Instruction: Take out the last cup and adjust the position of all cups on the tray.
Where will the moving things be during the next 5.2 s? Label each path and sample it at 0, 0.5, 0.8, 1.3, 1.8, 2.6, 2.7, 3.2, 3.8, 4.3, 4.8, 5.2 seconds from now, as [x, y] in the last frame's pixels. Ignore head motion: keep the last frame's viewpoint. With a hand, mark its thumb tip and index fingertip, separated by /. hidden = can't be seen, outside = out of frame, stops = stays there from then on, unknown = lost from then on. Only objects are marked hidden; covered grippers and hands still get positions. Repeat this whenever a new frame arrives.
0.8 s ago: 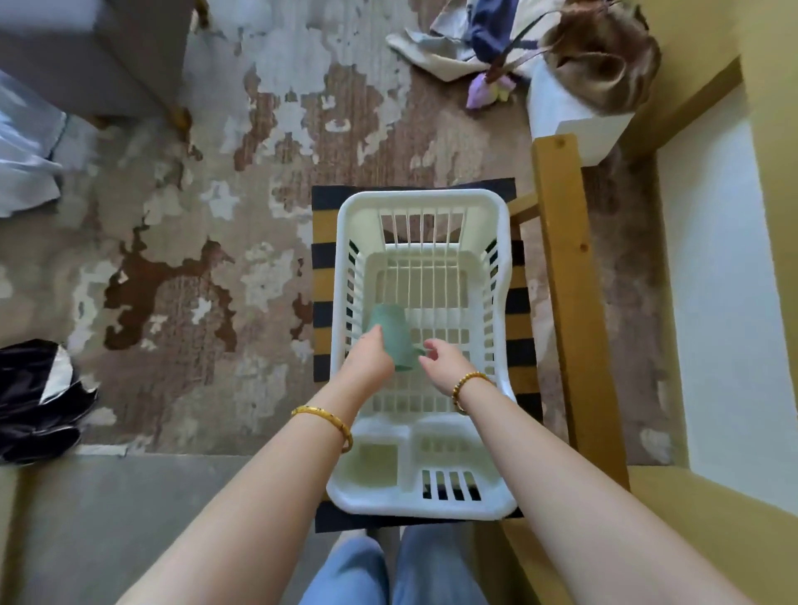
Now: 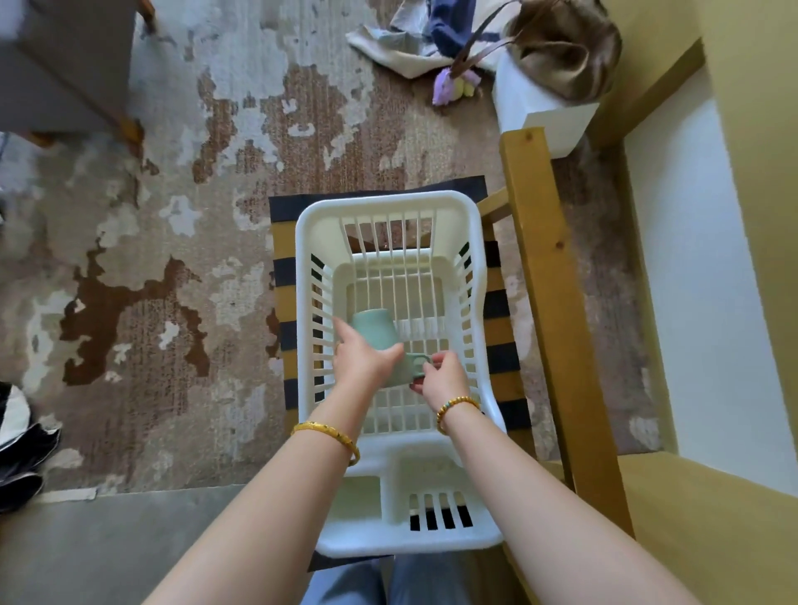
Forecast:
pale green mug: [384, 347] [416, 354] [605, 505] hidden hidden outside outside outside outside outside outside outside
left hand: [399, 342]/[335, 316] [450, 351]/[400, 321] [743, 581]/[589, 438] unknown
right hand: [425, 366]/[424, 361] [495, 396]/[473, 395] outside/[685, 602] unknown

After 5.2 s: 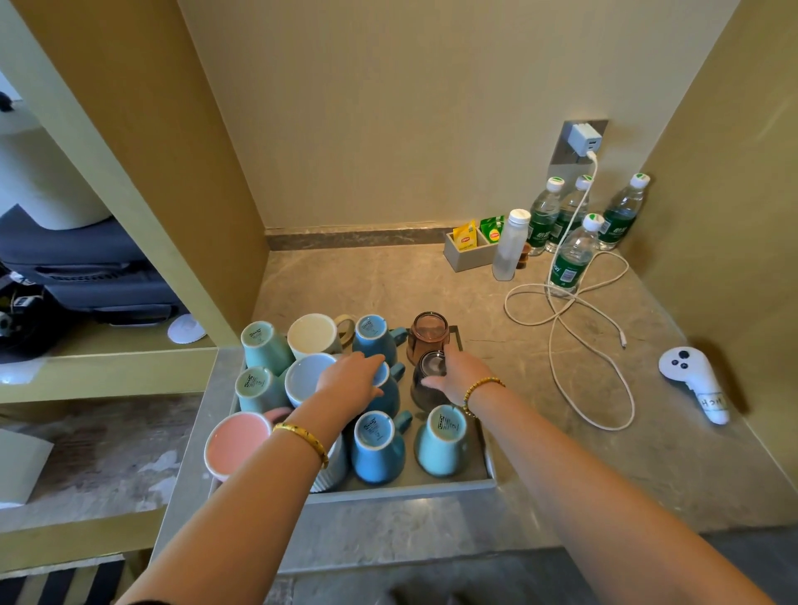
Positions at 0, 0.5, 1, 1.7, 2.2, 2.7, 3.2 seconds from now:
blue tapered mug: [382, 388] [382, 387] [376, 387] [376, 387] [372, 374] [375, 382] [375, 382]
left hand: [382, 386]/[380, 349] [382, 382]/[378, 352] [379, 347]/[373, 317] [376, 342]/[375, 311] [411, 388]/[403, 375] [401, 444]/[389, 406] [403, 445]/[383, 395]
right hand: [422, 378]/[440, 357] [418, 389]/[433, 348] [417, 337]/[432, 309] [405, 342]/[426, 310] [434, 365]/[446, 364] [426, 438]/[435, 394] [430, 461]/[454, 402]

